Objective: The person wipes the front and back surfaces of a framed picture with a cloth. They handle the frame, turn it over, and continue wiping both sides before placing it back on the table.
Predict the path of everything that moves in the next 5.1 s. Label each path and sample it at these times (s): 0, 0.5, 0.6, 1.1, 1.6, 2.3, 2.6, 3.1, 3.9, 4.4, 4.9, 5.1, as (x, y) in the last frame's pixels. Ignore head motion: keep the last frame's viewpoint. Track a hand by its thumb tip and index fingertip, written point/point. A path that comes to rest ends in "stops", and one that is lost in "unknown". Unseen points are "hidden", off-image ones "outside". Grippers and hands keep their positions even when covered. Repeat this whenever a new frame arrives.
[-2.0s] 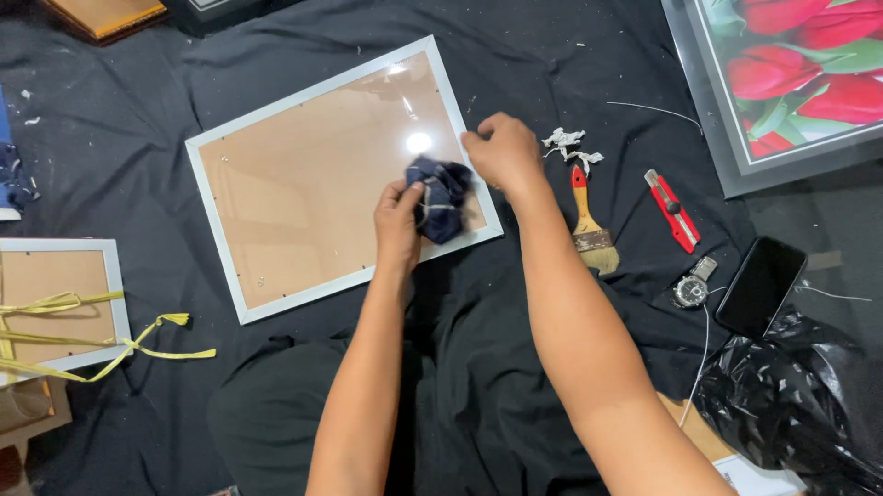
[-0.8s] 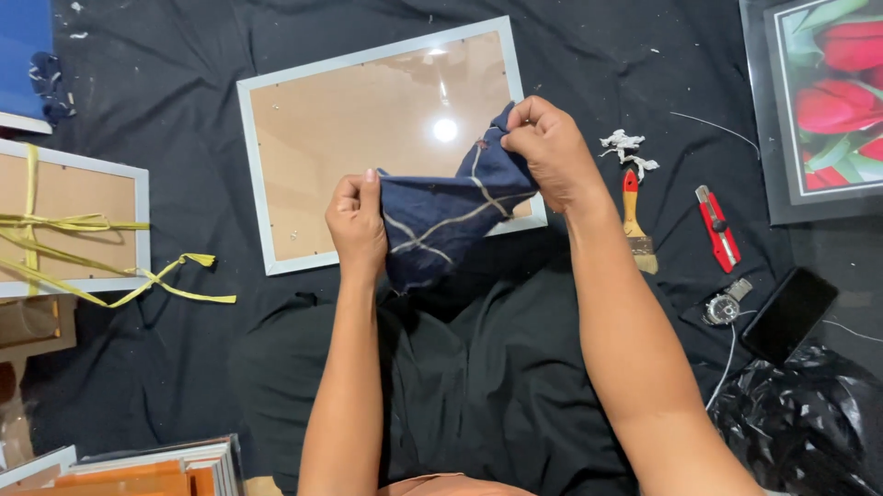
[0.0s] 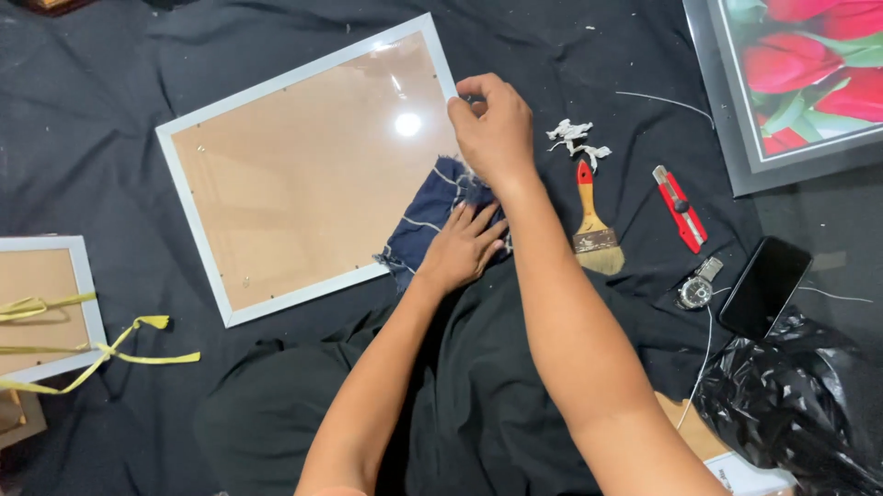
navy cloth with white grid lines: (441, 227) (436, 181) (431, 168) (420, 83) (347, 122) (412, 100) (360, 102) (258, 216) (434, 222) (291, 258) (433, 170) (434, 158)
left hand: (501, 241)/(508, 219) (466, 153)/(451, 130) (440, 124)/(431, 100) (436, 43)/(421, 4) (352, 104)/(327, 64) (473, 109)/(447, 59) (356, 104)/(324, 65) (282, 227)/(239, 200) (491, 221)/(471, 183) (295, 257)/(239, 256) (481, 167)/(464, 134) (470, 157)/(456, 118)
right hand: (456, 101)/(458, 91) (457, 94)/(455, 85) (456, 93)/(454, 88) (450, 74)/(441, 72) (440, 89)/(433, 85) (447, 98)/(439, 94) (437, 104)/(425, 106) (408, 117)/(401, 120) (436, 115)/(428, 118) (431, 117)/(428, 120) (431, 109)/(424, 108) (433, 111)/(425, 108)

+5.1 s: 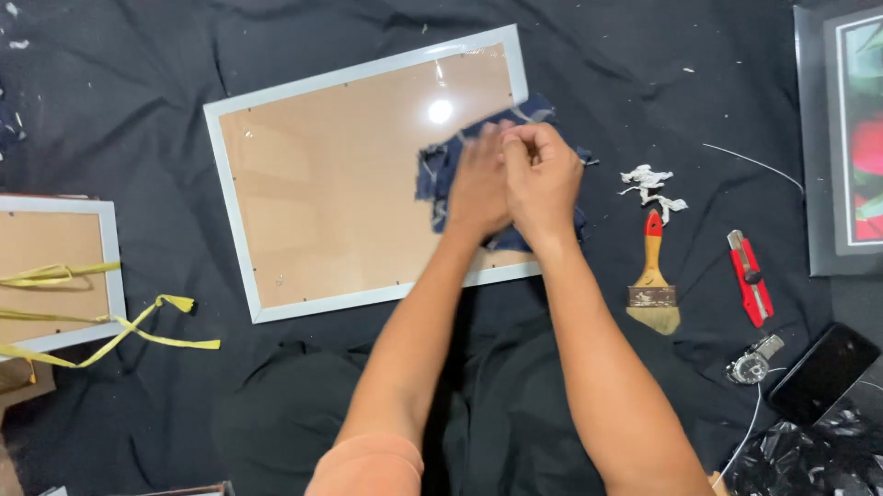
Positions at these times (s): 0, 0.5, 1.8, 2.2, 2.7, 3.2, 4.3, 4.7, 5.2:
navy cloth with white grid lines: (490, 176) (293, 196) (278, 142) (481, 96) (487, 230) (445, 230) (299, 251) (492, 169) (322, 187)
white picture frame with brown backing: (382, 176) (382, 176) (382, 176) (382, 176) (382, 176) (382, 176) (362, 181) (375, 175) (365, 181)
left hand: (528, 181)/(520, 138) (282, 193)/(234, 181) (270, 151)/(225, 149) (515, 103)/(484, 59) (522, 268)/(510, 220) (280, 233)/(259, 212) (222, 228)/(208, 226) (254, 233)/(234, 225) (218, 217)/(232, 224)
right hand: (515, 142)/(506, 137) (471, 185)/(474, 178) (478, 145)/(468, 174) (492, 135)/(478, 160) (476, 153)/(470, 174) (418, 239)/(435, 201) (272, 285)/(260, 239) (477, 180)/(506, 141) (276, 211)/(284, 177)

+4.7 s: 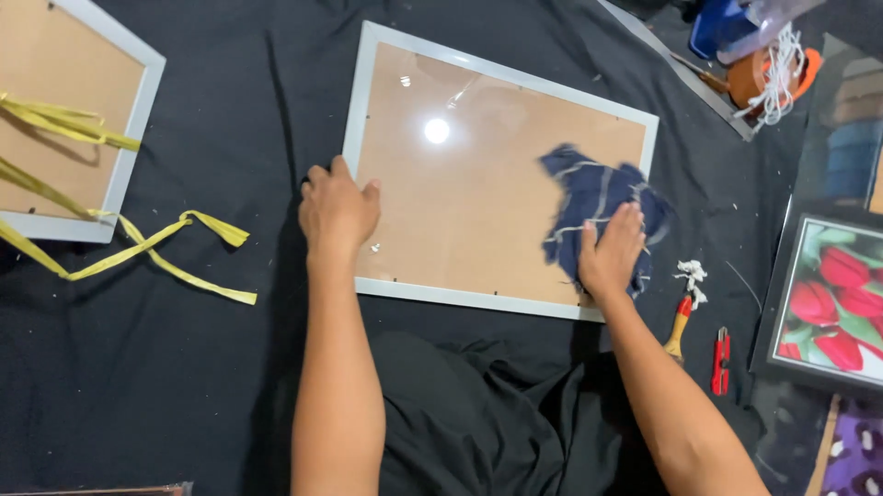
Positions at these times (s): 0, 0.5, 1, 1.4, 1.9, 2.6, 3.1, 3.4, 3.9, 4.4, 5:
navy cloth with white grid lines: (603, 220) (444, 168) (475, 148) (616, 152) (392, 94) (413, 171) (414, 96) (551, 126) (574, 170) (467, 250) (501, 252)
white picture frame with brown backing: (494, 179) (492, 183) (481, 191) (484, 188) (501, 193) (499, 191) (490, 199) (479, 202) (487, 188) (497, 174) (498, 175)
left hand: (373, 186)/(337, 166) (360, 155)/(339, 163) (388, 170)/(334, 148) (376, 178)/(338, 148) (364, 177)/(339, 147) (348, 154)/(299, 135) (384, 179)/(334, 145) (387, 180)/(337, 146) (379, 166)/(339, 145) (369, 165)/(346, 152) (366, 176)/(345, 175)
right hand: (588, 224)/(625, 204) (371, 167)/(402, 138) (457, 149)/(494, 109) (604, 151)/(645, 145) (338, 110)/(344, 73) (352, 213)/(345, 158) (389, 84)/(401, 39) (545, 126)/(567, 87) (521, 193)/(553, 154) (455, 285)/(458, 246) (455, 245)/(491, 222)

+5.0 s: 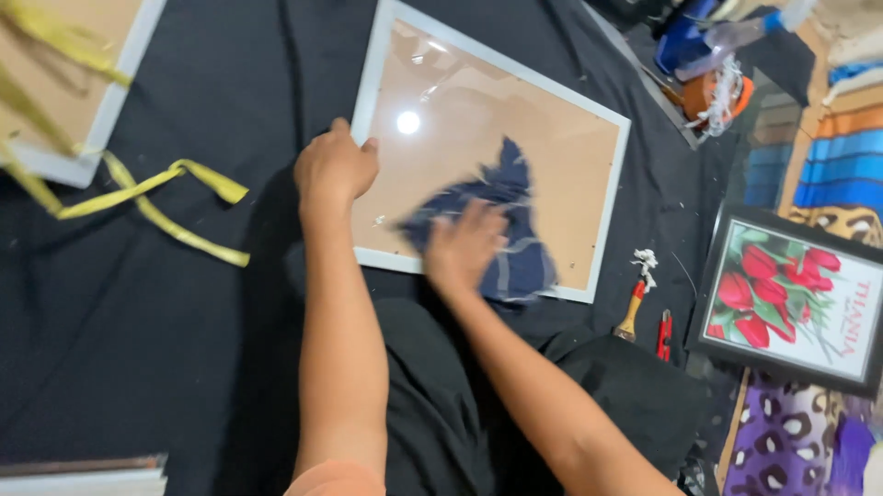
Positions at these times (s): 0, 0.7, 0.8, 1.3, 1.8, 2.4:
navy cloth with white grid lines: (486, 231) (546, 140) (571, 168) (630, 236) (644, 256) (644, 256)
white picture frame with brown backing: (486, 158) (491, 173) (494, 173) (491, 172) (486, 178) (476, 186)
left hand: (370, 142)/(344, 140) (402, 146)/(341, 111) (408, 147)/(344, 110) (409, 144)/(346, 109) (387, 142)/(342, 109) (346, 131)/(311, 130)
right hand: (442, 222)/(479, 202) (543, 172)/(563, 145) (575, 201)/(584, 176) (634, 254)/(660, 228) (598, 219)/(603, 206) (598, 219)/(591, 216)

